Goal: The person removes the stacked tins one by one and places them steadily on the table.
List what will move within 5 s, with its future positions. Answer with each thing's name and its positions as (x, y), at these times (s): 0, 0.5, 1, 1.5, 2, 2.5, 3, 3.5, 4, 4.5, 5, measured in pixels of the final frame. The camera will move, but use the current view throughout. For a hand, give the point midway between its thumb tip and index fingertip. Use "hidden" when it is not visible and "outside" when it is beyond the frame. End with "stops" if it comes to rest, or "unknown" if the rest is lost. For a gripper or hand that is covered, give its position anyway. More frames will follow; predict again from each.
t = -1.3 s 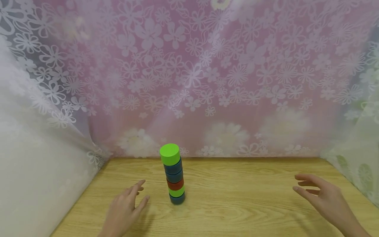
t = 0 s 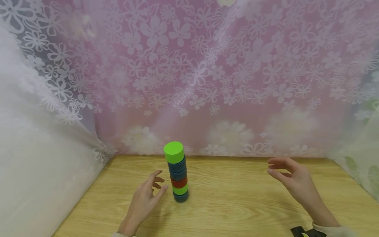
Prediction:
left hand: (170, 177) (170, 175) (172, 173) (174, 172) (178, 169) stops
right hand: (271, 164) (260, 160) (249, 157) (242, 155) (237, 154) (228, 155) (213, 153) (201, 154) (194, 153) (187, 152) (180, 150)

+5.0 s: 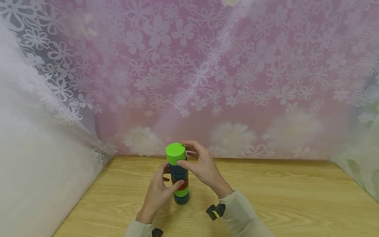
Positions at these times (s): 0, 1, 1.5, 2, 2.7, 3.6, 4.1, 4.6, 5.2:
green round tin: (176, 153) (180, 152) (188, 151) (194, 152) (201, 157) (213, 163) (218, 165) (224, 166) (228, 172)
right hand: (182, 152) (184, 152) (192, 152) (197, 154) (205, 158) (216, 163) (221, 165) (227, 168) (231, 173)

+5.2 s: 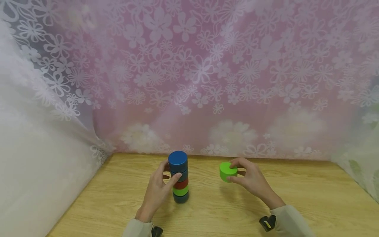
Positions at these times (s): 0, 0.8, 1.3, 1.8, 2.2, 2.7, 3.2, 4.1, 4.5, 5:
green round tin: (229, 171) (225, 181) (223, 189) stops
right hand: (232, 173) (229, 181) (227, 190) (226, 191) (226, 184) (222, 167) (211, 159) (193, 154) (184, 157) (179, 159)

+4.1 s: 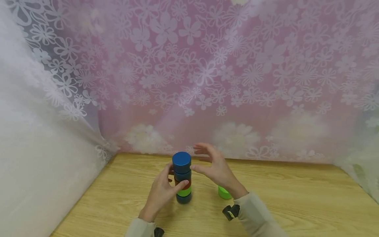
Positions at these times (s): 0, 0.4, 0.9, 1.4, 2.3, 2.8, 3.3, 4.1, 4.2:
blue round tin: (182, 162) (182, 162) (181, 162) (181, 161) (192, 160) (198, 161) (207, 163) (222, 167) (223, 167)
right hand: (196, 155) (188, 158) (183, 160) (183, 161) (194, 162) (200, 162) (208, 164) (224, 168) (225, 168)

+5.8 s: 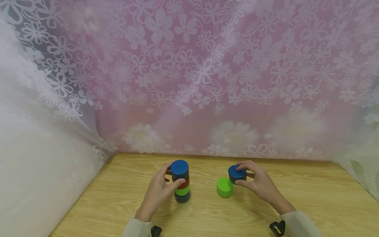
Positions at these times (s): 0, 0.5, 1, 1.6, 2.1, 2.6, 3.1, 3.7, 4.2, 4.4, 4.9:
blue round tin: (237, 174) (239, 177) (239, 180) (239, 183) (239, 188) stops
left hand: (186, 170) (186, 170) (186, 170) (185, 170) (185, 170) (186, 169) (185, 169) (185, 172) (184, 174) (184, 175) (186, 178)
right hand: (239, 175) (241, 178) (241, 181) (242, 185) (242, 191) (242, 192) (237, 174) (225, 164) (218, 161) (216, 160) (205, 160)

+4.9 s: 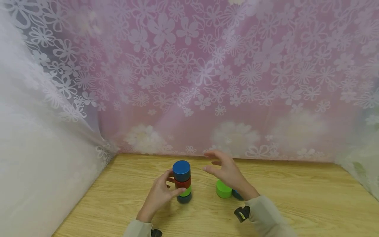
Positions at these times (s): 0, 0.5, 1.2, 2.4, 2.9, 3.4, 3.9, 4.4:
blue round tin: (182, 170) (182, 170) (181, 170) (184, 169) (187, 169) (190, 168) (197, 169) (208, 171)
right hand: (206, 161) (196, 164) (186, 167) (188, 169) (190, 168) (194, 168) (201, 169) (211, 170)

